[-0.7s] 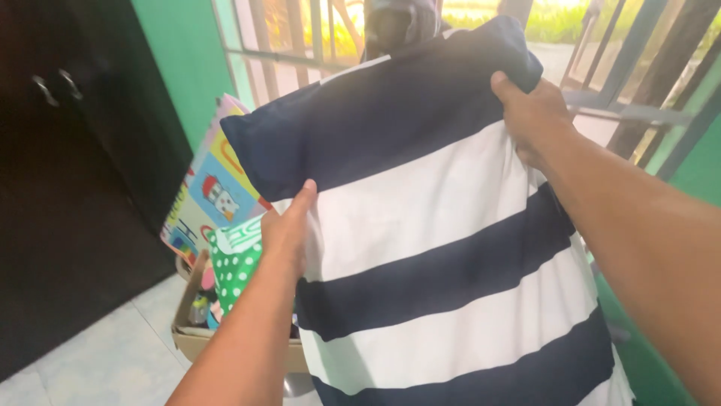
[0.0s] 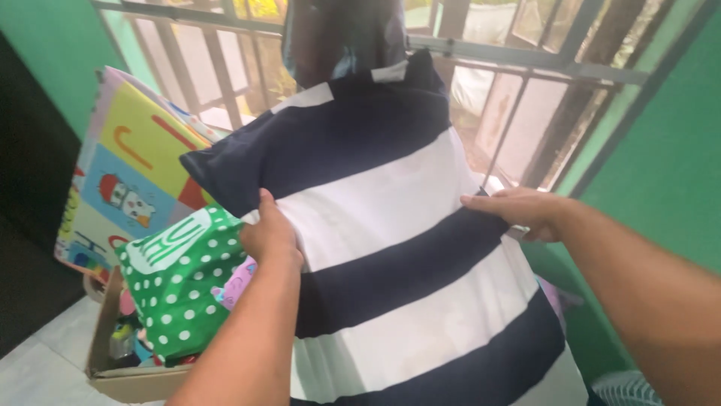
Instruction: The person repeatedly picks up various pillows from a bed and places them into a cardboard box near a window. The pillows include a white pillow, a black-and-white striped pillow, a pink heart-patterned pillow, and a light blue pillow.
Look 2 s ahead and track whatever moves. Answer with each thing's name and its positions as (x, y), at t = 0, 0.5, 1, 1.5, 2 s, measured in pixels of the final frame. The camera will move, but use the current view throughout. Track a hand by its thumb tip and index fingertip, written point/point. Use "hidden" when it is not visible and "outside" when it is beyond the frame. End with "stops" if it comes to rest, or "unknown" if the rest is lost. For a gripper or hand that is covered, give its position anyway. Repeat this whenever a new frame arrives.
navy and white wide-striped pillow: (400, 271) (382, 278) (375, 279) (381, 325) (413, 305)
left hand: (262, 189)/(265, 215) (245, 200)/(252, 216) (233, 202)/(244, 214) (174, 239)/(194, 255) (191, 278)/(225, 296)
right hand: (464, 199)/(477, 209) (450, 221)/(450, 236) (458, 216)/(461, 234) (463, 202)/(480, 217) (440, 147)/(477, 147)

